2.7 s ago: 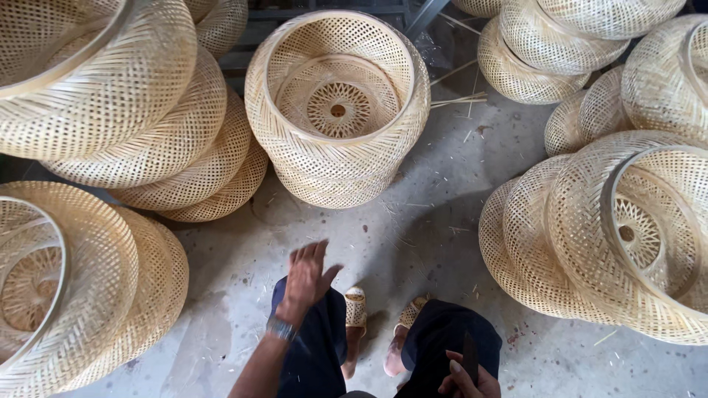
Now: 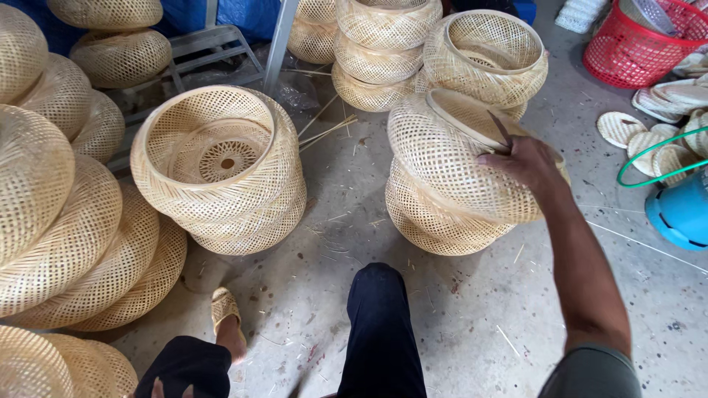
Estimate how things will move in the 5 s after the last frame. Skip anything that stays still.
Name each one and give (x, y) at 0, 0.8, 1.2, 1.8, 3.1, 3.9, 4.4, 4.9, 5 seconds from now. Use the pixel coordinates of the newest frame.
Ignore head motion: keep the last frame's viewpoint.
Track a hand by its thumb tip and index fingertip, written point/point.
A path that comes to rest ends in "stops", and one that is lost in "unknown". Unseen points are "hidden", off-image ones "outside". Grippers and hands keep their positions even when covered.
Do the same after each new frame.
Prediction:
round woven bamboo lampshade: (476, 155) (310, 243) (351, 257) (322, 250) (232, 286) (182, 294) (219, 268) (228, 276) (229, 275)
knife with wooden handle: (504, 135) (447, 213) (466, 229) (489, 247) (408, 275) (382, 352) (412, 230) (402, 230) (403, 231)
right hand: (477, 164)/(491, 149) (444, 186)/(419, 172) (426, 185)/(417, 180) (479, 220)/(470, 225) (391, 254)/(375, 231) (374, 310)/(360, 314) (391, 217)/(375, 197) (377, 213)/(376, 204) (378, 212)/(372, 202)

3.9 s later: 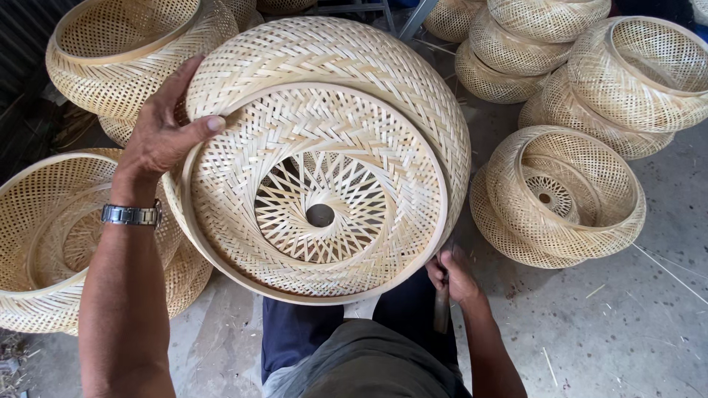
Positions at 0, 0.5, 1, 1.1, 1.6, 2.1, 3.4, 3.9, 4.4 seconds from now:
round woven bamboo lampshade: (321, 164) (356, 152) (354, 165) (355, 166) (334, 155) (297, 148) (275, 142) (272, 142) (266, 142)
knife with wooden handle: (444, 290) (530, 178) (517, 179) (516, 181) (519, 215) (385, 198) (350, 174) (353, 177) (356, 181)
left hand: (225, 131)/(193, 57) (234, 202)/(195, 159) (261, 221)/(220, 175) (259, 218)/(222, 175) (232, 221)/(204, 190) (220, 252)/(186, 228) (219, 260)/(181, 245) stops
right hand: (453, 250)/(433, 254) (521, 154)/(504, 143) (504, 153)/(498, 153) (505, 152)/(494, 152) (531, 176)/(522, 148) (392, 209)/(392, 193) (346, 190)/(345, 141) (363, 164)/(355, 127) (356, 188)/(352, 139)

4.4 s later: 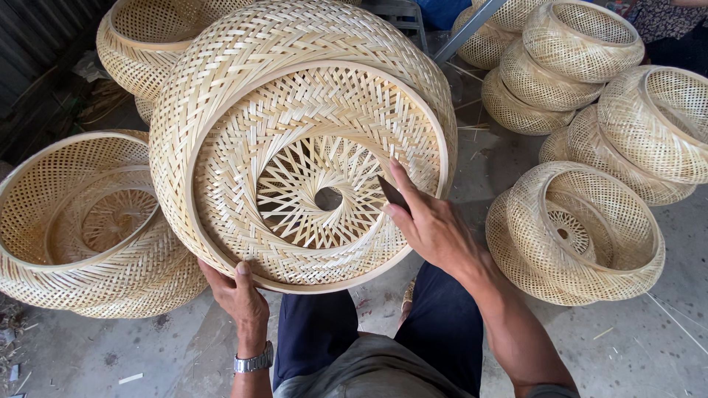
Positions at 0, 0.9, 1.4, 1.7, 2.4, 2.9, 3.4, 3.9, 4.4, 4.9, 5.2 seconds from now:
round woven bamboo lampshade: (303, 146) (300, 147) (307, 150) (303, 147) (292, 147) (294, 149) (296, 151) (298, 156) (375, 157) (426, 176) (413, 179)
knife with wooden handle: (396, 198) hidden hidden (491, 219) (458, 273) (458, 273) (472, 207) (514, 218) (556, 230) (599, 242) (591, 242)
left hand: (242, 263)/(203, 243) (245, 269)/(201, 247) (244, 267)/(201, 244) (232, 262)/(200, 239) (217, 255)/(202, 237) (218, 258)/(201, 238) (221, 268)/(203, 243) (223, 277)/(200, 249) (303, 283)/(271, 252) (335, 276)/(300, 233) (321, 204)/(280, 120)
right hand: (394, 204)/(399, 155) (368, 186)/(358, 144) (395, 168)/(384, 144) (500, 145)/(505, 122) (470, 223)/(446, 212) (461, 226)/(445, 215) (437, 199)/(445, 168) (413, 175)/(453, 99) (497, 153)/(527, 82) (538, 183)/(577, 122) (522, 188)/(563, 119)

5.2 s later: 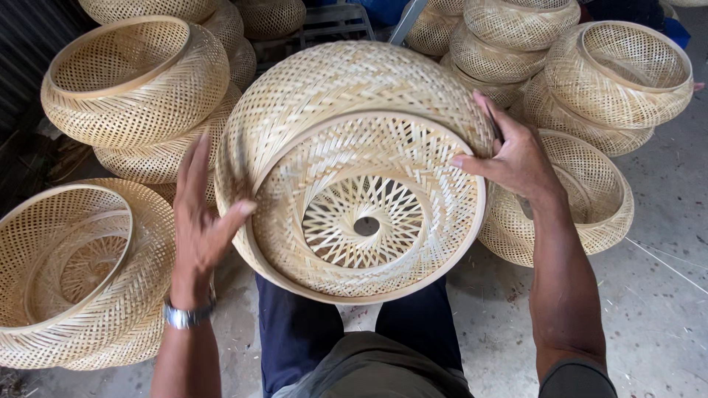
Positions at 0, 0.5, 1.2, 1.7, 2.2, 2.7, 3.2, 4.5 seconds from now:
knife with wooden handle: (523, 202) (494, 146) (429, 223) (428, 221) (431, 222) (455, 234) (418, 207) (411, 211)
left hand: (257, 213)/(206, 139) (320, 166)/(290, 70) (315, 171)/(284, 75) (315, 174)/(284, 78) (313, 174)/(282, 78) (314, 169)/(286, 77) (313, 172)/(282, 78) (313, 176)/(283, 79)
right hand: (454, 163)/(480, 92) (453, 166)/(479, 108) (396, 207)/(397, 150) (395, 208)/(395, 149) (400, 212)/(401, 151) (427, 212)/(427, 172) (405, 210)/(409, 161) (396, 212)/(399, 161)

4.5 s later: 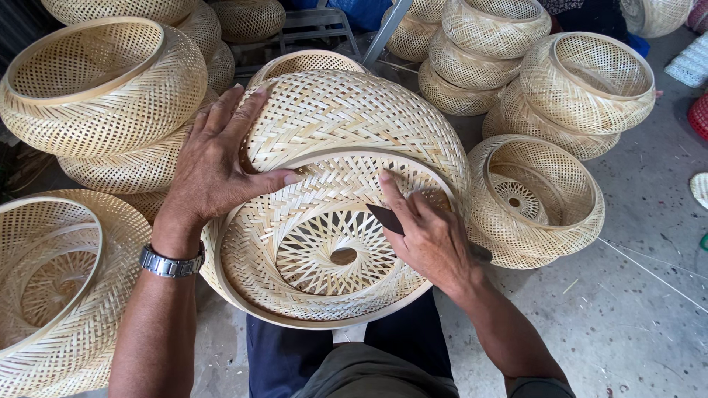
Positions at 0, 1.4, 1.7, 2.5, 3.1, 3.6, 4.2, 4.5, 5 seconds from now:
round woven bamboo lampshade: (335, 199) (337, 198) (335, 198) (337, 199) (335, 200) (334, 201) (333, 200) (328, 199) (318, 188)
knife with wooden handle: (398, 224) (428, 242) (445, 252) (415, 230) (430, 184) (425, 183) (430, 187) (480, 252) (463, 254)
left hand: (297, 192)/(263, 93) (295, 187)/(261, 93) (292, 184)/(260, 94) (294, 186)/(262, 95) (294, 189)/(260, 97) (293, 191)/(259, 96) (291, 189)/(256, 97) (281, 183)/(244, 97) (240, 181)/(183, 108)
right hand: (383, 225)/(385, 174) (395, 226)/(397, 172) (426, 222)/(419, 186) (393, 225)/(405, 185) (402, 180)/(425, 168) (403, 181)/(420, 179) (404, 182)/(421, 168) (459, 216)/(476, 200) (445, 221)/(456, 200)

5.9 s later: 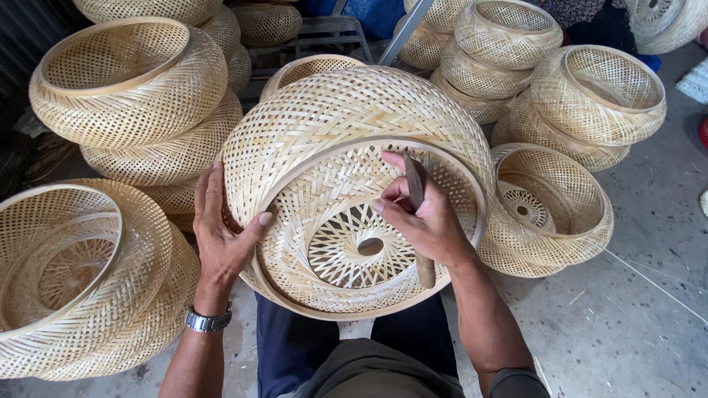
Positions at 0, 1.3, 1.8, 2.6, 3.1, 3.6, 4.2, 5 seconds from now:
knife with wooden handle: (419, 219) (492, 284) (508, 261) (393, 181) (382, 168) (378, 179) (376, 175) (491, 234)
left hand: (269, 216)/(218, 165) (255, 221)/(205, 173) (257, 239)/(203, 196) (280, 241)/(229, 209) (281, 242)/(228, 209) stops
right hand: (379, 209)/(385, 162) (487, 237)/(487, 230) (491, 228)/(509, 194) (388, 198)/(386, 143) (381, 187)/(377, 133) (380, 182)/(366, 144) (377, 191)/(366, 142) (380, 176)/(360, 143)

